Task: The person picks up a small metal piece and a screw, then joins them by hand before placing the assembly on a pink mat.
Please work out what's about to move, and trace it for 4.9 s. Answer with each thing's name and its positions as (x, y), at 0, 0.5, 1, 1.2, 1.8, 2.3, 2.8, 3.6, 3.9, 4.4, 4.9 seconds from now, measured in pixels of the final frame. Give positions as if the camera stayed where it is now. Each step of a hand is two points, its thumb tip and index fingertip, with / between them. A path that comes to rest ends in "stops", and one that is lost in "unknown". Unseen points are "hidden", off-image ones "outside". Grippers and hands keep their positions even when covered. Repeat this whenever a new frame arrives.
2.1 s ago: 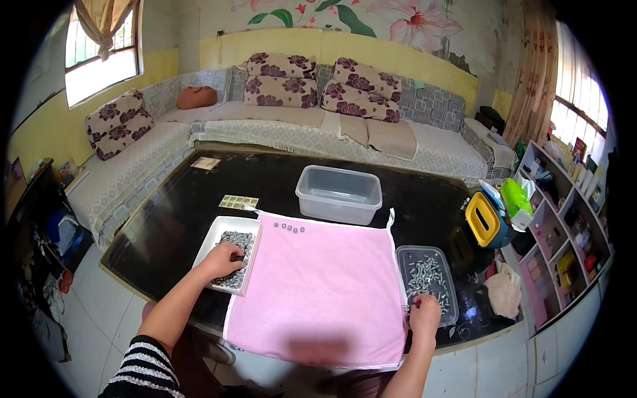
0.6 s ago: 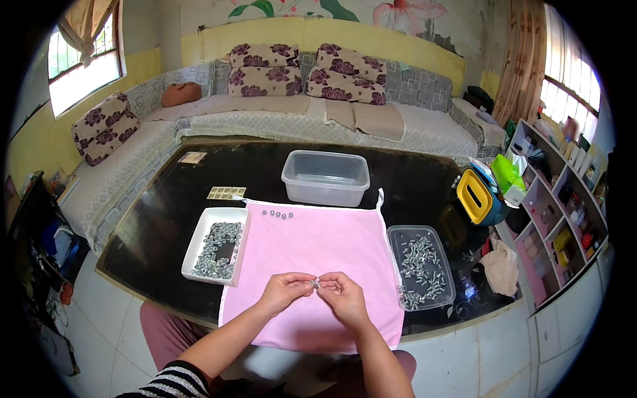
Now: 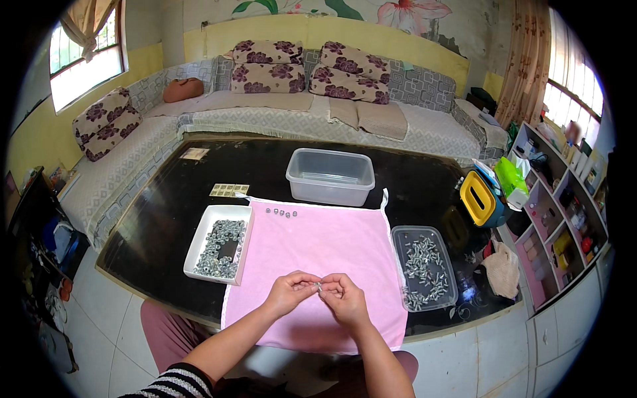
right hand: (322, 290)/(325, 281) (322, 289)/(327, 277) (324, 287)/(330, 275) (324, 286)/(330, 276) (323, 287)/(322, 282) (321, 286)/(318, 285) (321, 286)/(319, 289) stops

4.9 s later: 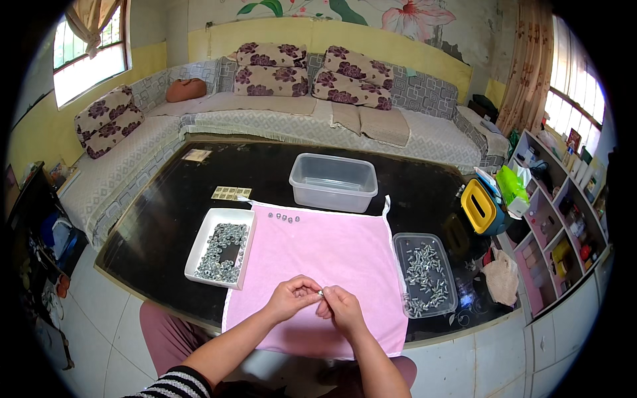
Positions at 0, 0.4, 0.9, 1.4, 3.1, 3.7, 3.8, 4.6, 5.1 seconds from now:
small metal nut: (320, 293) (321, 293) (319, 291) (319, 292) (321, 297) (313, 262) (312, 256) (303, 214) (303, 214)
small silver screw: (321, 293) (322, 294) (320, 291) hidden (323, 298) (314, 263) (313, 257) (303, 215) (303, 215)
left hand: (317, 296)/(318, 290) (317, 295)/(318, 289) (317, 295)/(317, 290) (316, 295)/(318, 290) (319, 301)/(319, 296) (319, 222)/(317, 220) (315, 219)/(314, 217) (235, 265)/(233, 259) (268, 269)/(271, 262)
right hand: (325, 290)/(320, 299) (325, 291)/(321, 298) (328, 287)/(320, 296) (325, 289)/(319, 300) (334, 293)/(334, 301) (408, 291)/(407, 289) (407, 293)/(407, 290) (410, 295)/(410, 294) (373, 289)/(368, 285)

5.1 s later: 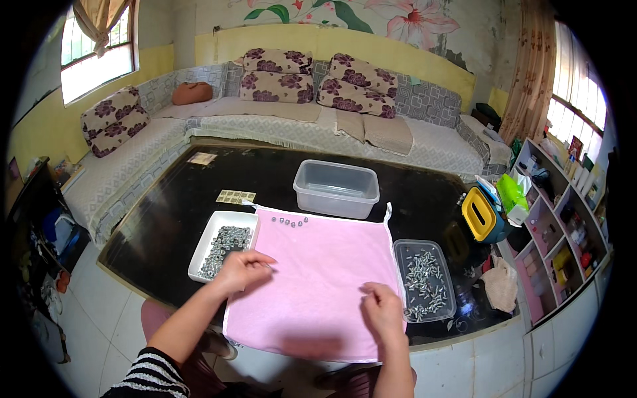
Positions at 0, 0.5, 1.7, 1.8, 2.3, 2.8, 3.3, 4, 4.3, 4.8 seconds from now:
small metal nut: (274, 270) (327, 296) (326, 290) stops
small silver screw: (362, 290) (335, 293) (329, 288) (329, 286) (324, 289) (320, 289) (323, 288) stops
left hand: (269, 271)/(272, 265) (323, 295)/(326, 293) (319, 292)/(324, 289) (319, 293)/(324, 289) (319, 295)/(323, 293) (317, 293)/(324, 291) stops
right hand: (371, 293)/(367, 289) (342, 293)/(338, 290) (333, 291)/(333, 286) (333, 289)/(333, 284) (324, 291)/(324, 285) (322, 292)/(318, 286) (325, 290)/(328, 286) stops

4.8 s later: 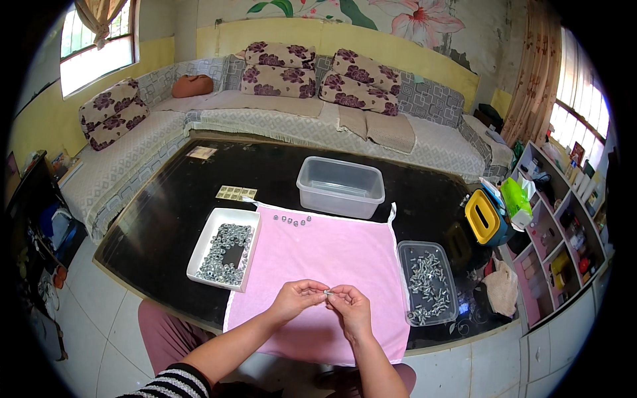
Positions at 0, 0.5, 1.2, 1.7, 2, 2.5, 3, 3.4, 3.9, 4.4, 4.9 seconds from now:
right hand: (331, 295)/(333, 291) (329, 296)/(330, 292) (331, 296)/(331, 292) (333, 292)/(325, 297) (335, 291)/(323, 303) (334, 293)/(324, 307) (334, 290)/(325, 304) stops

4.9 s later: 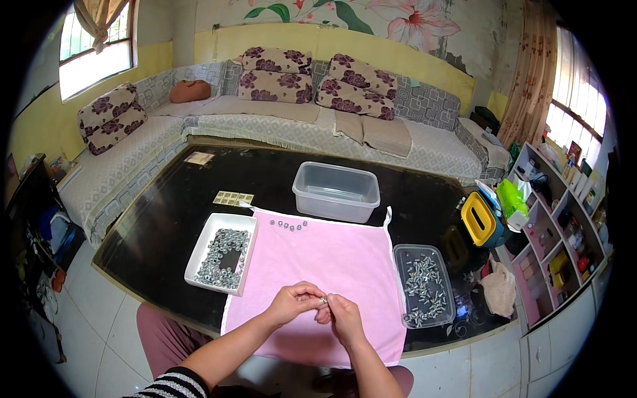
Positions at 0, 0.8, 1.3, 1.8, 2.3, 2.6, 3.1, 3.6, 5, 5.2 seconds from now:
small metal nut: (324, 299) (323, 300) (324, 300) (325, 301) (324, 299) (324, 299) hidden hidden (328, 278) (325, 265)
right hand: (329, 298)/(322, 303) (326, 298)/(319, 306) (329, 296)/(319, 306) (329, 296)/(322, 304) (330, 296)/(321, 305) (328, 296)/(321, 302) (327, 298)/(321, 305) (328, 297)/(318, 307) (386, 296)/(389, 298) (399, 296)/(402, 298)

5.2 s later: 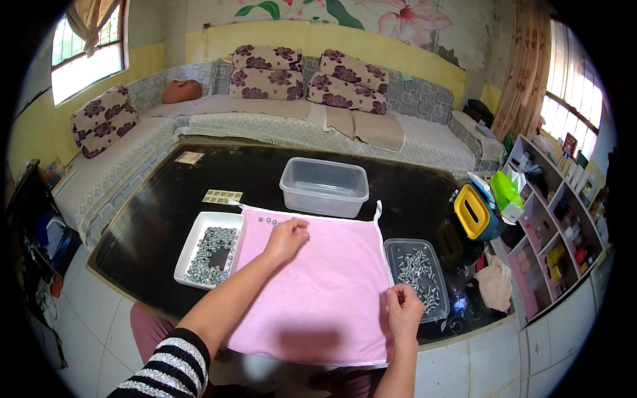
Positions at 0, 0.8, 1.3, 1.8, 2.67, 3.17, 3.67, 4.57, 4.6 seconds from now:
small metal nut: (314, 262) (304, 213) stops
small metal nut: hidden hidden hidden hidden hidden hidden (297, 290) (313, 294) (314, 293)
small silver screw: hidden hidden hidden hidden (356, 295) (330, 299) (318, 298) stops
left hand: (306, 235)/(305, 227) (289, 306)/(292, 302) (284, 304)/(287, 301) (285, 303)/(287, 299) (232, 272)/(233, 266) (227, 272)/(226, 267) (292, 290)/(296, 285) (309, 298)/(314, 291) (309, 298)/(314, 291)
right hand: (390, 292)/(393, 294) (412, 304)/(417, 297) (419, 305)/(425, 297) (406, 302)/(410, 302) (359, 298)/(361, 296) (335, 304)/(335, 299) (322, 299)/(324, 295) (315, 297)/(318, 294) (315, 297)/(318, 294)

